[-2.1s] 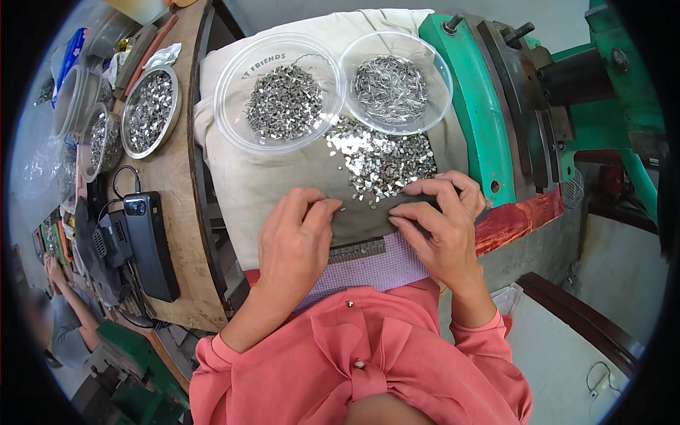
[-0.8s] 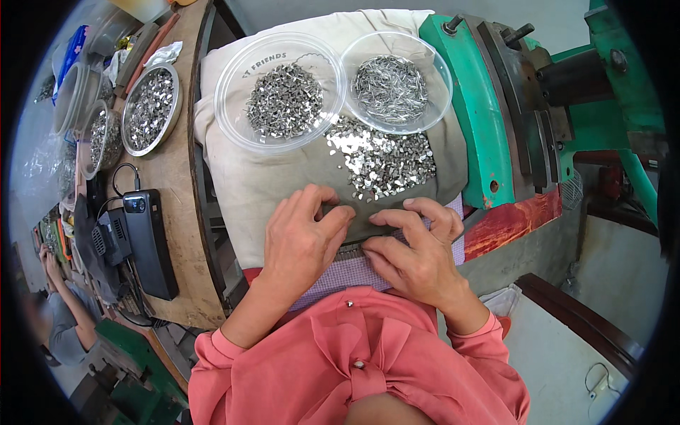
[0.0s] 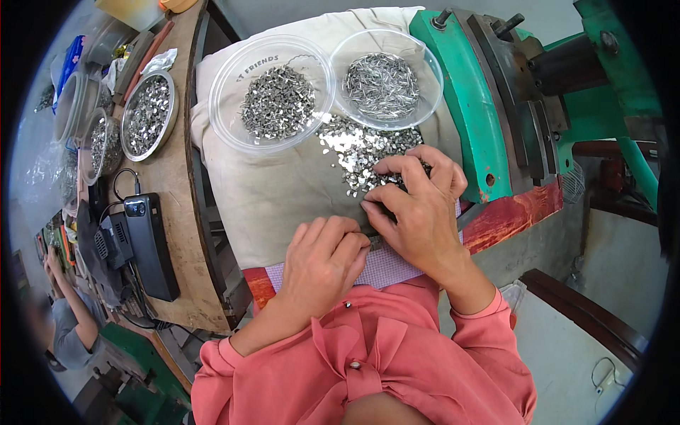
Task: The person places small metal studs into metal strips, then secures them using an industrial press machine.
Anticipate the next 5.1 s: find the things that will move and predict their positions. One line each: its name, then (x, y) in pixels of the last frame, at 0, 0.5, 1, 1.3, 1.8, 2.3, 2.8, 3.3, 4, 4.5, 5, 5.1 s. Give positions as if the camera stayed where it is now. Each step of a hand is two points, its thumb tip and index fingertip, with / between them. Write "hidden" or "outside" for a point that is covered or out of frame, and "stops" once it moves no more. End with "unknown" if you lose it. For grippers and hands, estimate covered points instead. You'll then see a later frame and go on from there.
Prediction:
perforated metal strip: (373, 242) (366, 244) (362, 244) (363, 243) (370, 243) (364, 245) (347, 247) (348, 235) (355, 234) (340, 240) (346, 240) (347, 239)
left hand: (360, 253)/(360, 245) (355, 259)/(351, 246) (353, 254)/(351, 246) (355, 258)/(351, 244) (360, 257)/(356, 243) (364, 258)/(358, 240) (324, 269)/(314, 245) (317, 253)/(317, 232) (328, 251)/(325, 231) (314, 263)/(299, 238) (315, 255)/(312, 248) (314, 255)/(310, 245)
right hand: (374, 208)/(377, 202) (389, 248)/(387, 243) (378, 251)/(379, 245) (376, 249)/(378, 242) (393, 245)/(394, 236) (387, 251)/(385, 243) (384, 250)/(385, 235) (380, 242)/(383, 226) (392, 241)/(392, 223) (361, 260)/(354, 244) (399, 132)/(400, 121) (399, 112)/(398, 103)

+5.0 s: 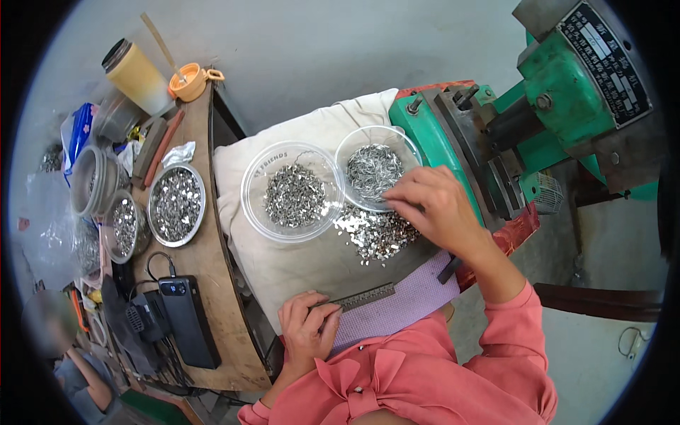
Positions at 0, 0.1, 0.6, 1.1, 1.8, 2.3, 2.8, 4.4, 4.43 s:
bunch of thin metal pins: hidden hidden hidden (345, 177) (366, 167) (394, 165) (390, 162) hidden hidden
left hand: (336, 316)/(333, 310) (335, 315)/(331, 308) (335, 315)/(317, 295) (322, 320)/(310, 297) (305, 203)/(308, 185) (391, 178)/(388, 160) (386, 168)/(381, 167) (338, 319)/(335, 297) (338, 319)/(335, 298)
right hand: (392, 209)/(392, 201) (389, 192)/(388, 186) (357, 183)/(359, 169) (356, 184)/(355, 174) (368, 170)/(367, 167) (396, 164)/(393, 164) (396, 157)/(384, 154) (366, 257)/(367, 252) (361, 266)/(362, 261)

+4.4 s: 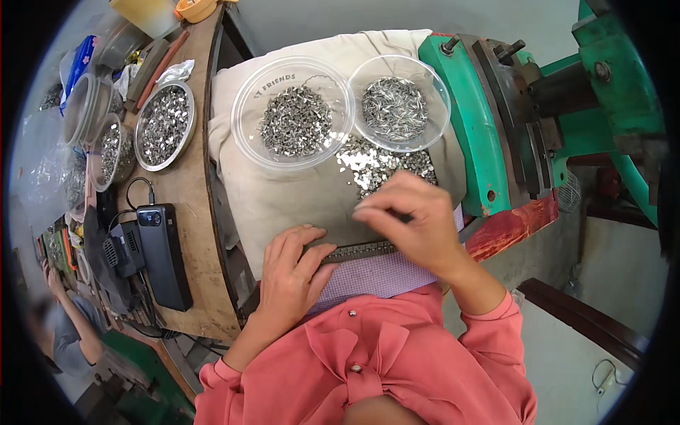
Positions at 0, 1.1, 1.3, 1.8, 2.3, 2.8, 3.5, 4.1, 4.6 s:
perforated metal strip: (358, 252) (330, 258) (327, 259) (327, 258) (325, 257) (331, 255) (335, 254) (341, 253) (346, 253)
left hand: (329, 271)/(328, 247) (315, 272)/(313, 255) stops
right hand: (363, 212)/(365, 206) (322, 253)/(325, 246) (322, 254)/(326, 247) (327, 255)/(330, 246) (329, 254)/(333, 244) (340, 255)/(345, 246) (346, 254)/(351, 243) (355, 251)/(359, 242) (370, 230)/(376, 226)

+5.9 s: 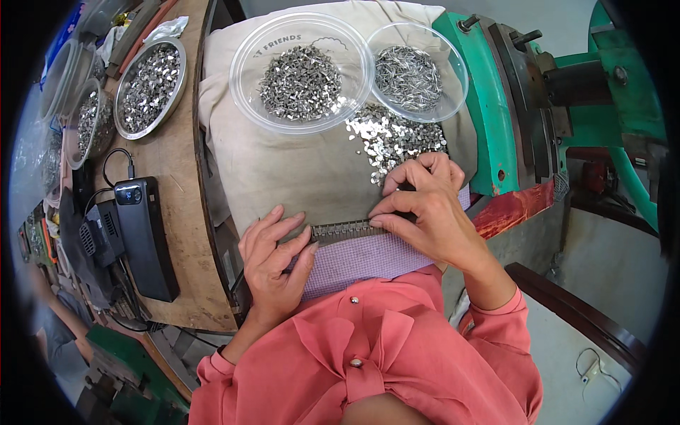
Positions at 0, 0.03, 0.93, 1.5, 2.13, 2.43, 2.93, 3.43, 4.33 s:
perforated metal strip: (350, 229) (350, 229) (348, 229) (347, 229) (328, 238) (330, 237) (352, 229) (349, 229) (354, 235)
right hand: (377, 227)/(377, 215) (379, 227)/(380, 217) (387, 222)/(388, 216) (369, 222)/(367, 213) (318, 234)/(323, 219) (321, 231)/(326, 219) (364, 176)/(371, 171) (425, 108)/(423, 96) (404, 240)/(405, 231)

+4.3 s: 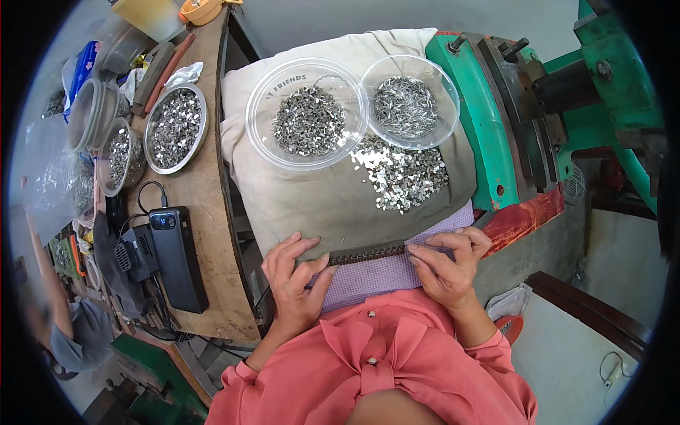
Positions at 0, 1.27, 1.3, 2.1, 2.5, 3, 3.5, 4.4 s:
perforated metal strip: (367, 254) (361, 252) (361, 251) (368, 247) (333, 255) (369, 241) (374, 258) (544, 175)
plain flat metal strip: hidden (477, 229) (477, 229) (425, 247) (376, 255) (378, 250) (382, 264) (575, 183)
left hand: (331, 273)/(322, 263) (325, 270)/(316, 263) (325, 270)/(316, 263) (335, 266)/(327, 256) (325, 258)/(315, 260) (338, 260)/(327, 263) (335, 279)/(331, 260) (524, 149)/(539, 140)
right hand: (413, 257)/(412, 249) (485, 236)/(491, 214) (485, 235)/(490, 213) (437, 257)/(440, 235) (393, 256)/(392, 238) (399, 259)/(400, 236) (402, 267)/(407, 249) (539, 203)/(556, 198)

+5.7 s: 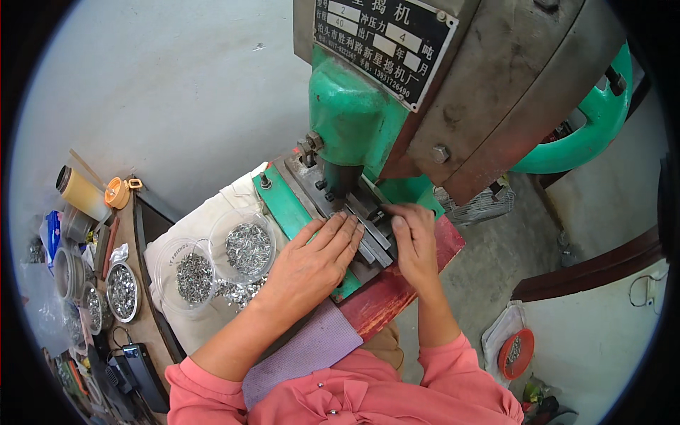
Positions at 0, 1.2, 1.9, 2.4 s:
perforated metal strip: (367, 242) (365, 240) (362, 237) (347, 219)
plain flat metal strip: (368, 238) (366, 235) (362, 233) (348, 215)
green press flywheel: (586, 122) (586, 122) (584, 140) (586, 140)
left hand: (337, 260)/(359, 227) (393, 267)/(331, 198) (368, 270)/(329, 211) (353, 244)/(319, 192)
right hand: (393, 221)/(388, 214) (381, 206)/(378, 207) (585, 168)/(575, 146) (623, 57)/(609, 67)

